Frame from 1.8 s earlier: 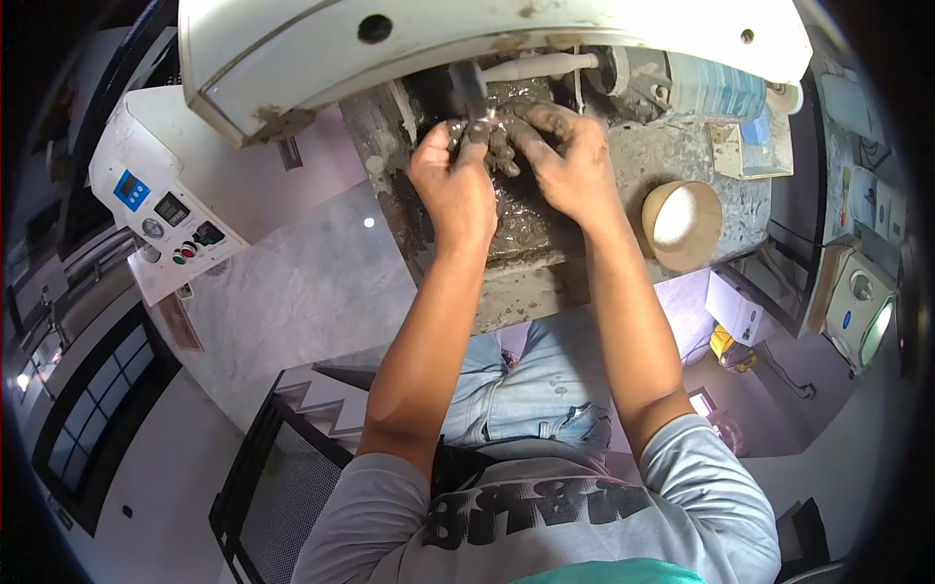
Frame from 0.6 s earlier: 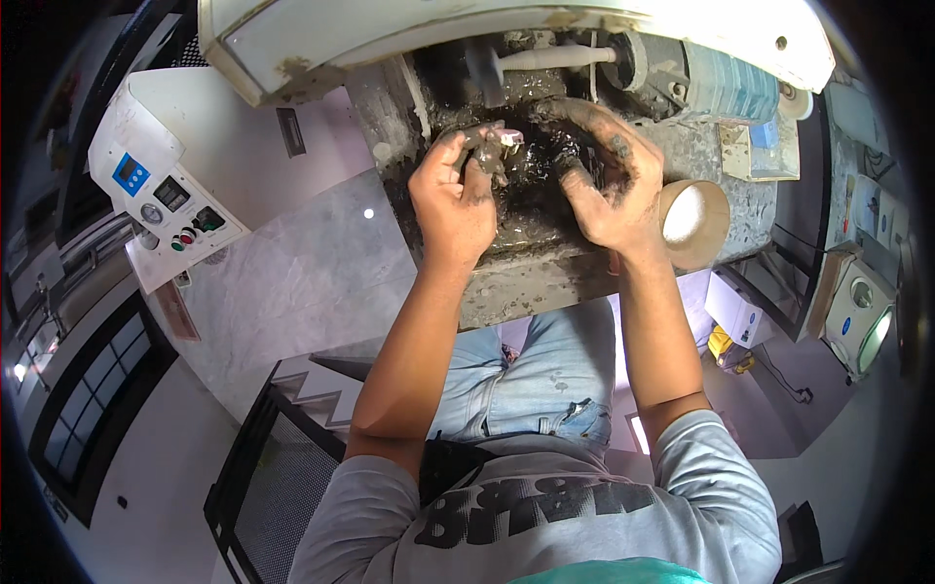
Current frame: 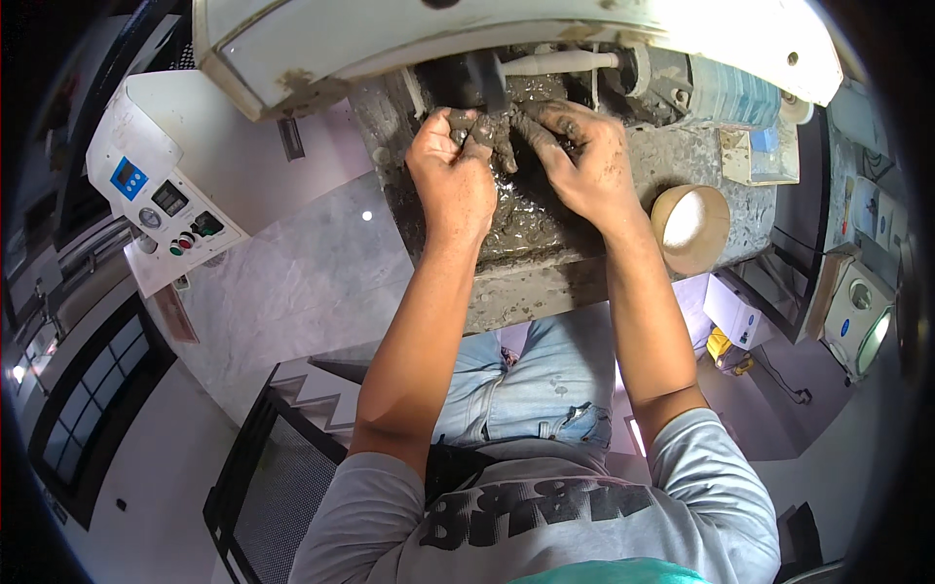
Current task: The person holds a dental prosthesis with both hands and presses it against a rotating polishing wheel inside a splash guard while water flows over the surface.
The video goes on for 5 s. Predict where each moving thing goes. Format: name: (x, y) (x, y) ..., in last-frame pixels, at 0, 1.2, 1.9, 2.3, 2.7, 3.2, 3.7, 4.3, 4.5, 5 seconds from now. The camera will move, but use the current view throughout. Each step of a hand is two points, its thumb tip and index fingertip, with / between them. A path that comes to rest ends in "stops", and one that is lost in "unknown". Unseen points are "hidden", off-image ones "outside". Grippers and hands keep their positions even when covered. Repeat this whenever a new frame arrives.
left hand: (491, 139)/(483, 107) (462, 126)/(472, 95) (461, 130)/(472, 98) (476, 127)/(469, 113) (480, 142)/(478, 116) (466, 135)/(473, 108) (474, 149)/(473, 115) (478, 150)/(476, 115) (479, 151)/(478, 119) (487, 155)/(482, 119)
right hand: (543, 137)/(534, 115) (520, 138)/(516, 123) (519, 139)/(520, 126) (526, 144)/(524, 125) (527, 135)/(527, 121) (520, 138)/(523, 122) (520, 137)/(520, 123) (527, 134)/(529, 123) stops

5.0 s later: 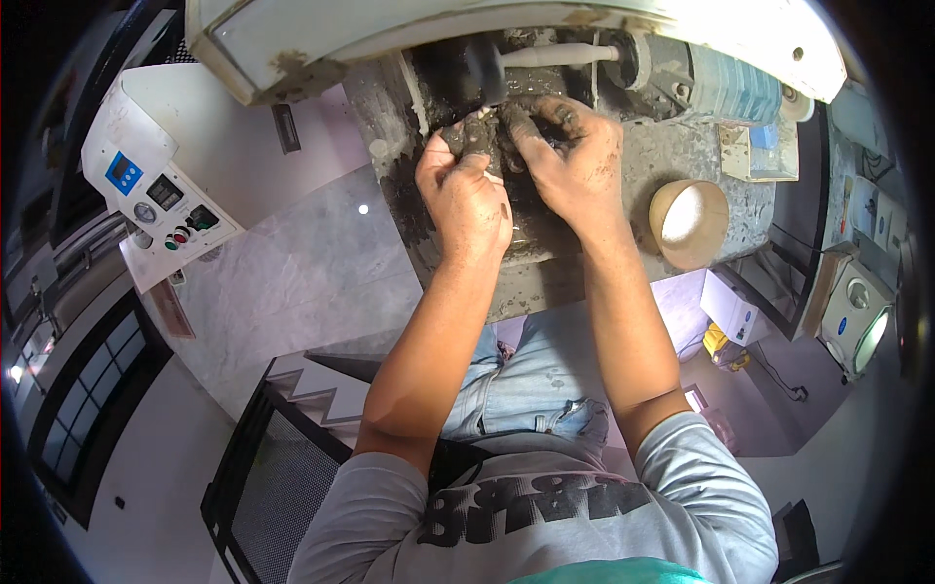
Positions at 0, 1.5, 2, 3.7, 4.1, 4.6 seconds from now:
left hand: (485, 148)/(480, 112) (489, 149)/(479, 113) (501, 152)/(484, 109) stops

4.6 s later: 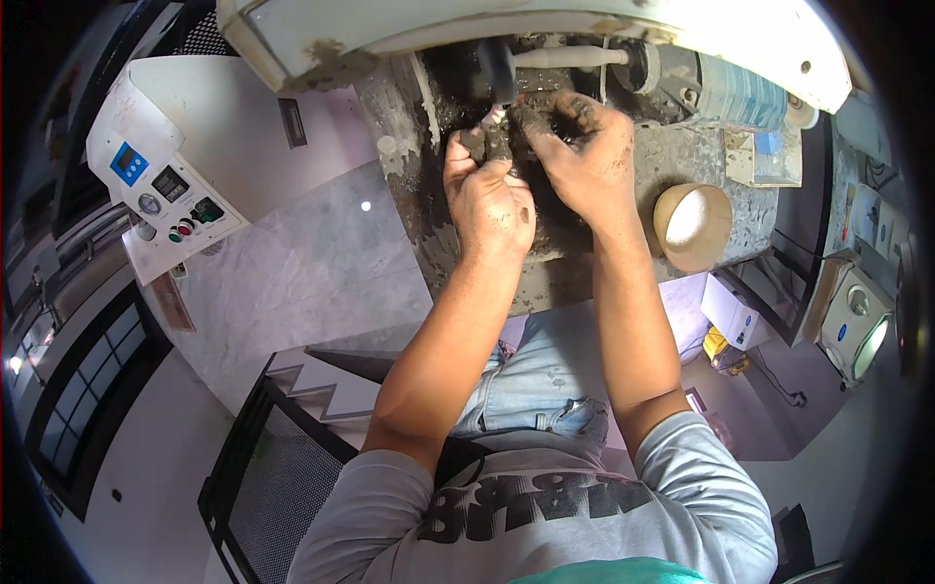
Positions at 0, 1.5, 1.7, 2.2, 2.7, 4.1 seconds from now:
pink partial denture with white teeth: (498, 112) (495, 102) (495, 102) (495, 100) (494, 108) (519, 154)
left hand: (510, 152)/(483, 127) (472, 113)/(480, 86) (469, 111)/(481, 96) (470, 114)/(477, 90) (475, 125)/(474, 101) (494, 194)/(477, 159)
right hand: (533, 125)/(533, 104) (516, 120)/(517, 111) (518, 122)/(517, 110) (520, 119)/(517, 106) (524, 127)/(520, 113) (517, 194)/(510, 141)

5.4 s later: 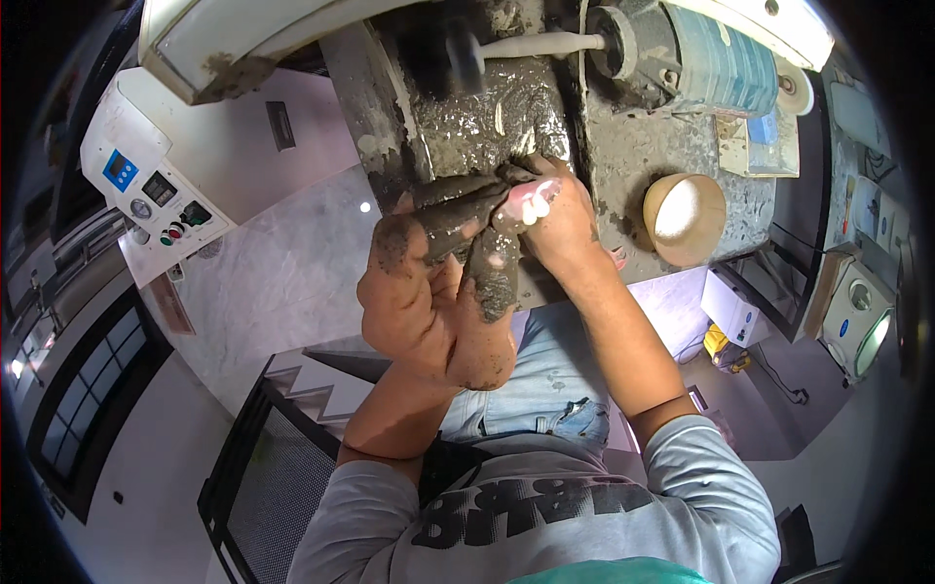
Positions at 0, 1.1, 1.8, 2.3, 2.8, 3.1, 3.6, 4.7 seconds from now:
pink partial denture with white teeth: (532, 199) (522, 183) (500, 169) (494, 156) (490, 139) (497, 144) (485, 124) (482, 104)
left hand: (479, 244)/(442, 209) (466, 228)/(451, 175) (450, 211)/(442, 164) (470, 173)/(468, 142) (494, 157)/(484, 133) (483, 151)/(480, 134) (471, 141)/(463, 124) (459, 121)/(456, 104)
right hand: (528, 192)/(511, 179) (536, 196)/(528, 167) (510, 207)/(496, 190) (538, 185)/(535, 155) (530, 164)/(524, 137) (540, 164)/(535, 127) (530, 147)/(527, 116) (516, 122)/(520, 104)

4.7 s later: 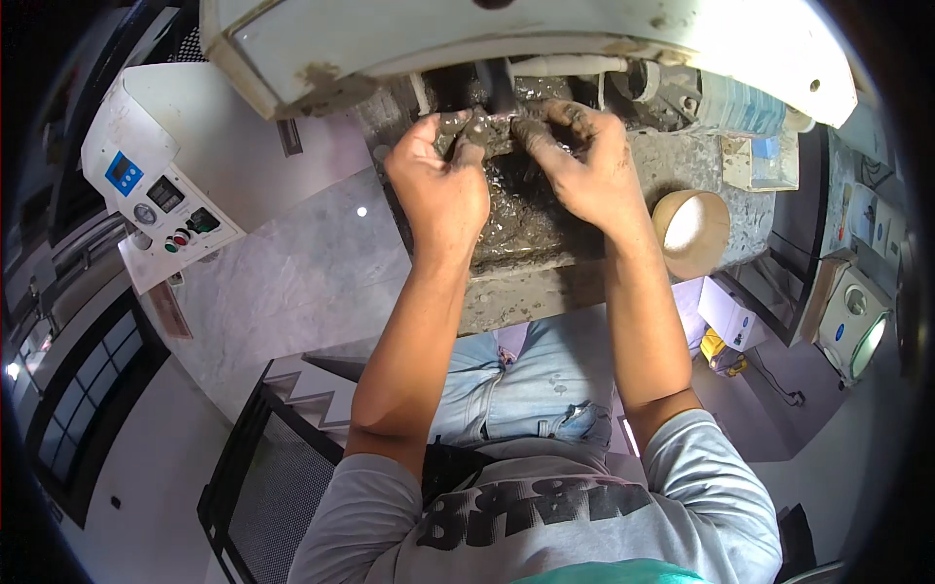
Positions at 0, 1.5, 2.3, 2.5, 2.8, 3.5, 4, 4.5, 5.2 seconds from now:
pink partial denture with white teeth: (498, 118) (505, 118) (503, 117) (501, 117) (503, 117) (494, 135) (505, 120) (503, 118) (485, 132)
left hand: (475, 135)/(473, 118) (483, 126)/(484, 114) (482, 130)/(482, 111) (481, 123)/(481, 113) (477, 130)/(479, 113) (466, 157)/(461, 139) (478, 127)/(476, 110) (480, 120)/(477, 108) (460, 152)/(450, 135)
right hand: (532, 138)/(535, 119) (535, 123)/(531, 109) (535, 126)/(529, 112) (533, 127)/(529, 114) (533, 127)/(530, 115) (562, 209)/(552, 157) (537, 128)/(537, 108) (535, 123)/(532, 105) (521, 171)/(525, 125)

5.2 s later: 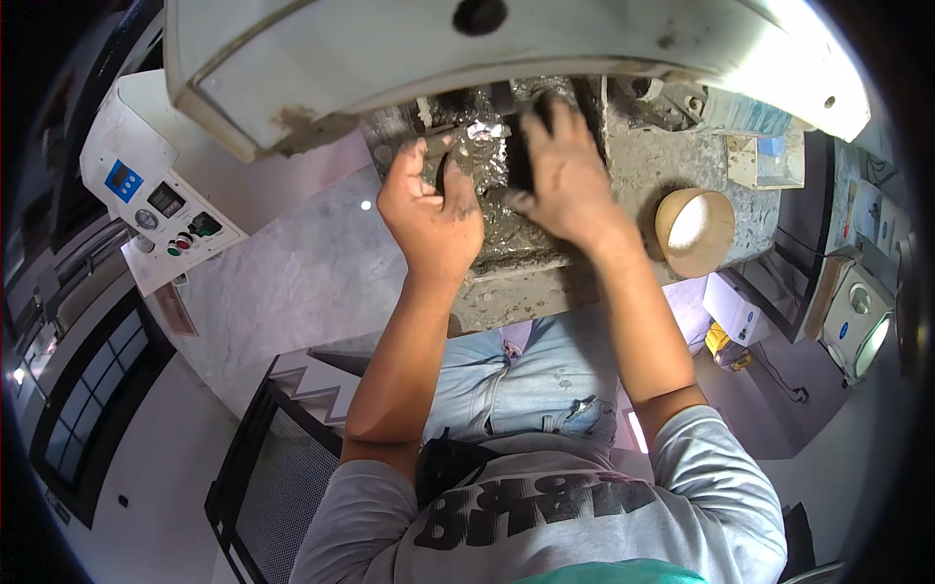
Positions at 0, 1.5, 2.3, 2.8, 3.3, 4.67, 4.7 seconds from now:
pink partial denture with white teeth: (488, 131) (509, 116) (504, 119) (497, 115) (494, 112) (493, 130) (500, 131)
left hand: (462, 152)/(452, 135) (486, 130)/(482, 108) (476, 119)/(477, 106) (479, 116)/(484, 92) (475, 112)/(476, 89) (477, 149)/(476, 128) (477, 149)/(477, 128)
right hand: (524, 169)/(528, 123) (548, 128)/(543, 103) (544, 138)/(543, 116) (534, 140)/(535, 120) unknown

